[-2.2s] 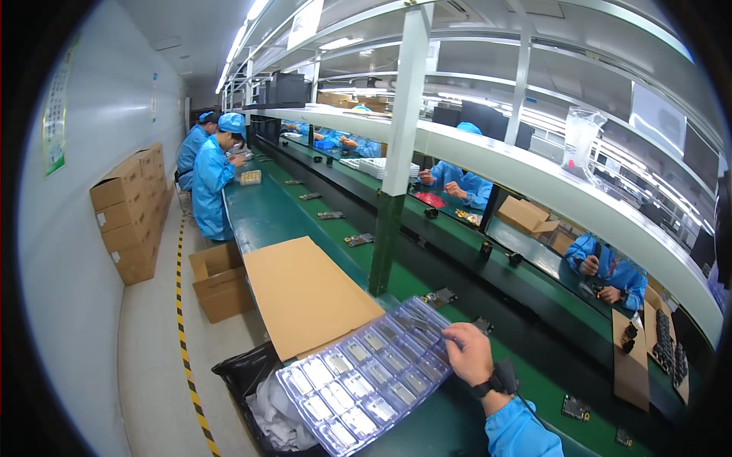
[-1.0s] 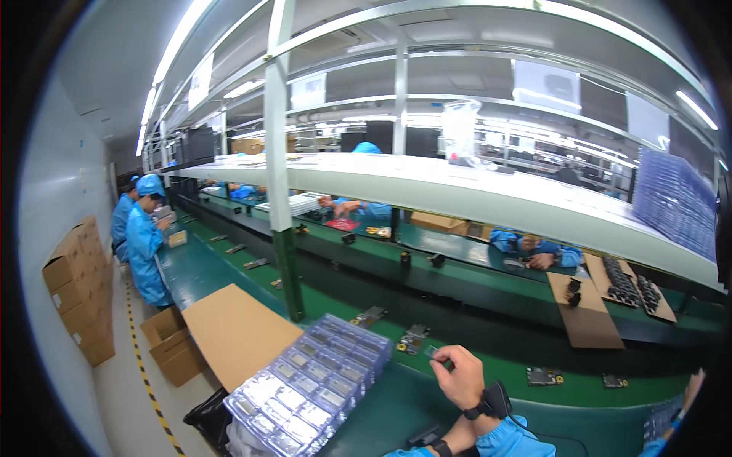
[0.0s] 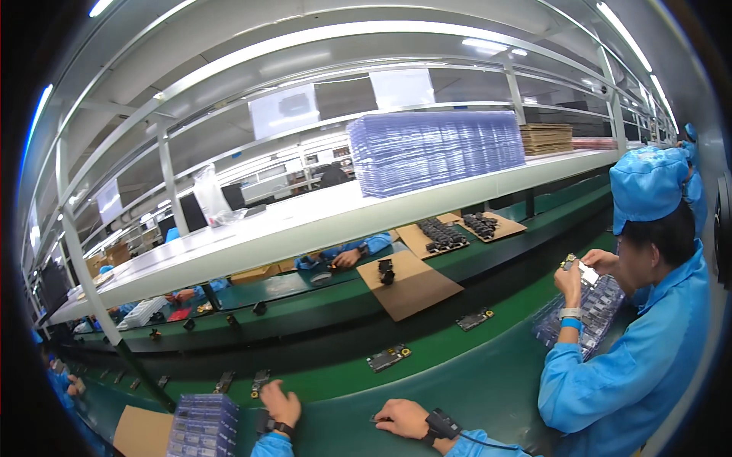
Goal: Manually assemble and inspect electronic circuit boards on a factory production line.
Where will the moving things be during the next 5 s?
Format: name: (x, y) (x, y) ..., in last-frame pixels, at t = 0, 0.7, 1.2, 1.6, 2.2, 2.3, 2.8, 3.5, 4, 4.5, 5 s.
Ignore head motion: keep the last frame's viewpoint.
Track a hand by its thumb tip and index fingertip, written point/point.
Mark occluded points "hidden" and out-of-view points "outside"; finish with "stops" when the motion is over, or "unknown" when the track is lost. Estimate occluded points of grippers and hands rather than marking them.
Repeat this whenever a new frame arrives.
dark circuit board with yellow ring: (261, 383) (266, 384) (352, 436) (356, 445) stops
small metal shield cover: (374, 419) (380, 418) (380, 403) (358, 439) (358, 441) stops
left hand: (290, 396)/(277, 384) (273, 395)/(252, 381) (337, 447)/(331, 422) outside/(353, 433) outside/(354, 434) outside/(354, 434) (352, 456)/(354, 434) (351, 447)/(353, 439) stops
right hand: (377, 425)/(376, 419) (384, 421)/(380, 417) (389, 412)/(386, 405) (372, 445)/(363, 437) (372, 450)/(359, 440) stops

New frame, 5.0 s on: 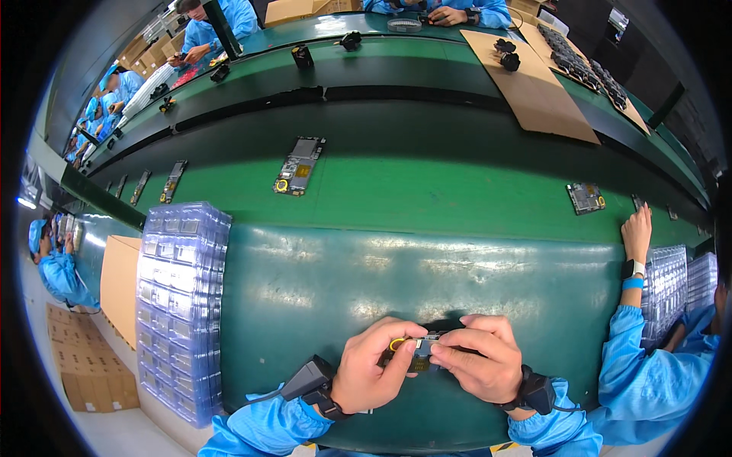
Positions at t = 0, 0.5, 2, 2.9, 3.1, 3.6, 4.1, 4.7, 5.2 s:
dark circuit board with yellow ring: (422, 348) (425, 347) (430, 353) (435, 351) (431, 348) (425, 349) (435, 366) (440, 357) (446, 356)
small metal shield cover: (424, 344) (425, 343) (424, 342) (430, 320) (428, 314) (423, 313) (429, 333) hidden hidden
left hand: (413, 344)/(421, 329) (412, 346)/(411, 332) (412, 339)/(403, 319) (423, 323)/(415, 293) (418, 315)/(419, 290) (416, 309)/(420, 289) (420, 327)/(419, 313) (402, 356)/(401, 329) (409, 361)/(373, 316)
right hand: (439, 359)/(435, 349) (445, 356)/(436, 350) (439, 352)/(439, 335) (441, 330)/(442, 312) (441, 324)/(439, 306) (441, 326)/(438, 311) (449, 339)/(447, 323) (464, 355)/(454, 352) (464, 346)/(455, 342)

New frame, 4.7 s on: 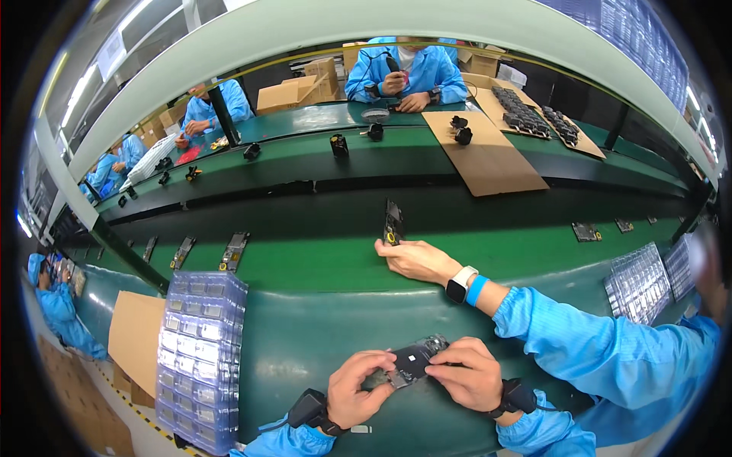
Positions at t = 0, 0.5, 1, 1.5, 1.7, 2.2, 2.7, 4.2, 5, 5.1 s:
dark circuit board with yellow ring: (412, 362) (414, 356) (405, 362) (416, 375) (419, 376) (412, 394) (479, 234) stops
small metal shield cover: hidden hidden hidden (414, 378) (414, 380) (421, 387) (408, 242) hidden hidden hidden
small metal shield cover: hidden hidden hidden hidden hidden hidden hidden hidden (256, 253) (277, 249)
left hand: (392, 381)/(385, 355) (396, 383)/(362, 341) (397, 384)/(362, 341) (395, 378)/(394, 355) (397, 380)/(396, 356) (405, 375)/(394, 342) (367, 324)/(356, 304) (391, 316)/(389, 301) (399, 323)/(397, 308) (399, 321)/(395, 306)
right hand: (441, 375)/(429, 369) (441, 369)/(430, 363) (436, 375)/(427, 367) (428, 382)/(418, 371) (427, 383)/(416, 373) (431, 381)/(432, 389) (419, 258)/(410, 262) (187, 318)/(178, 301) (257, 255)/(255, 241) (281, 253)/(279, 238)

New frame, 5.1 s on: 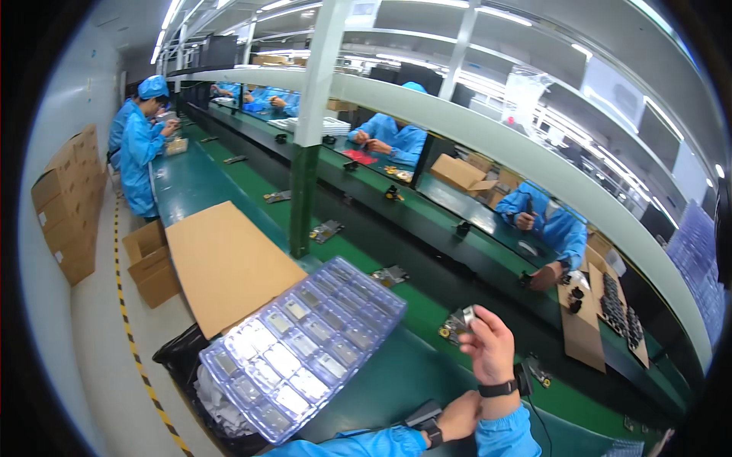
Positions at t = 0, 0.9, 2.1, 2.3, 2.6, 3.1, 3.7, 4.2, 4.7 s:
dark circuit board with yellow ring: (454, 326) (475, 330) (524, 430) (534, 435) (530, 437) (527, 437) (526, 438) (520, 440) (517, 441)
small metal shield cover: (468, 315) (501, 429) (534, 427) (506, 439) (501, 447) (498, 449) stops
left hand: (484, 411)/(486, 400) (455, 338)/(445, 323) (483, 417)/(487, 412) (489, 434)/(495, 427) (490, 444)/(499, 434) (491, 448)/(500, 438) (495, 449)/(499, 440) (488, 451)/(488, 444) (486, 450)/(485, 444)
right hand: (474, 321)/(471, 309) (514, 427)/(509, 423) (528, 440)/(537, 433) (504, 455)/(516, 446) outside/(510, 452) outside/(507, 454) stops

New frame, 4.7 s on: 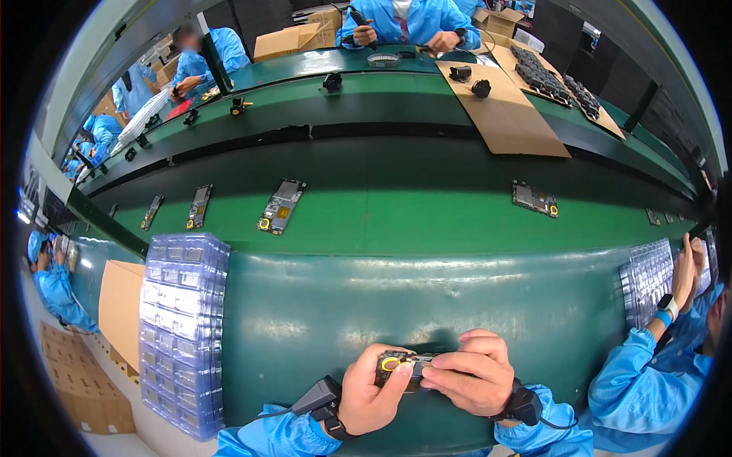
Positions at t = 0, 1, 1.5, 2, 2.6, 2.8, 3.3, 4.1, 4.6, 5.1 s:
dark circuit board with yellow ring: (413, 370) (426, 369) (427, 364) (427, 361) (422, 364) (421, 367) (417, 371) (411, 386) (416, 365) (318, 210)
small metal shield cover: (420, 366) (422, 367) (422, 360) (419, 352) (417, 352) (417, 356) (419, 355) (421, 366) (435, 339) (342, 205)
left hand: (407, 367)/(405, 355) (410, 367)/(406, 356) (408, 359)/(406, 344) (411, 357)/(409, 335) (406, 351)/(406, 335) (412, 351)/(407, 343) (417, 350)/(413, 342) (424, 351)/(421, 341) (384, 302)/(375, 283) (364, 297)/(343, 274)
right hand: (428, 384)/(428, 372) (437, 368)/(432, 356) (435, 365)/(433, 351) (430, 362)/(428, 344) (429, 361)/(423, 347) (431, 361)/(426, 354) (433, 362)/(428, 353) (430, 364)/(432, 360) (439, 341)/(446, 347) (354, 205)/(350, 213)

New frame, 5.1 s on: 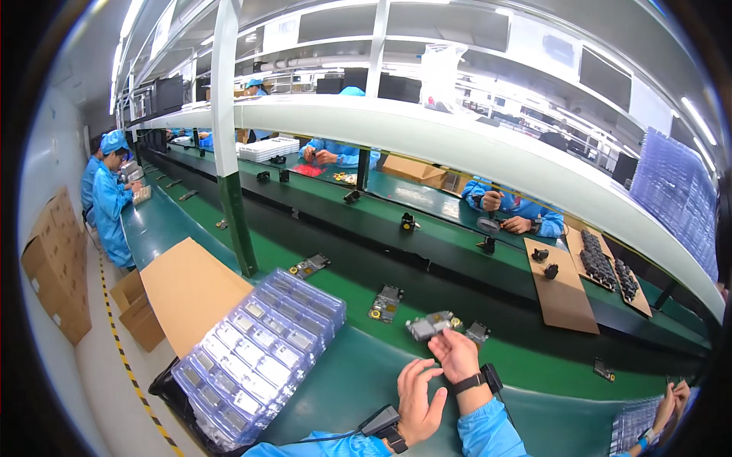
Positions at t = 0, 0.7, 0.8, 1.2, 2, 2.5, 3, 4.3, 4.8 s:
dark circuit board with yellow ring: (432, 326) (384, 323) stops
dark circuit board with yellow ring: (385, 303) (385, 303) (385, 303) (385, 303) (385, 303) (385, 303) (385, 303) (427, 352) (486, 420)
small metal shield cover: hidden hidden hidden hidden hidden (263, 306) (433, 374) (481, 418) (468, 431)
left hand: (444, 390)/(439, 371) (435, 368)/(428, 353) (441, 372)/(435, 357) (415, 374)/(416, 362) (399, 361)/(404, 351) (397, 355)/(402, 351) (397, 354)/(408, 351) (398, 341)/(400, 337) (445, 421)/(452, 411)
right hand: (446, 332)/(440, 336) (368, 344)/(368, 327) (330, 337)/(331, 316) (262, 319)/(259, 301) (261, 323)/(256, 306) (272, 304)/(267, 292) (445, 380)/(444, 370) (481, 432)/(485, 424) (472, 446)/(479, 436)

